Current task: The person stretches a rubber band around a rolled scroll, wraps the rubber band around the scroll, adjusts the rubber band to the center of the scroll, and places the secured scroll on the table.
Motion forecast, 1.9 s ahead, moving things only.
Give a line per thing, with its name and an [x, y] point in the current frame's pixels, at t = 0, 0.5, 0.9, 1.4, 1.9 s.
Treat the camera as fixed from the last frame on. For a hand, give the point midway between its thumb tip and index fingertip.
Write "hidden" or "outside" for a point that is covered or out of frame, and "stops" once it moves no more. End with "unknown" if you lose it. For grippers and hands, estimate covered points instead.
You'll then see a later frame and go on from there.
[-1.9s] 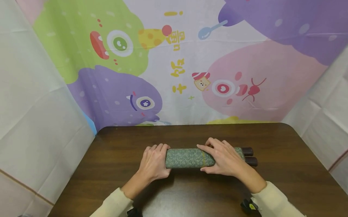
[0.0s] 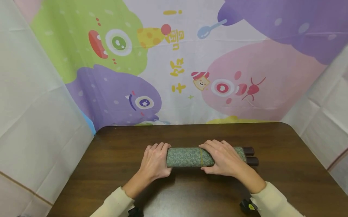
green patterned rolled scroll: [200, 157] [201, 157] [195, 156] [192, 155] [192, 151]
yellow rubber band: [201, 157] [201, 157] [196, 155] [192, 155] [192, 150]
right hand: [197, 154] [195, 154] [203, 153] [209, 153] [208, 148]

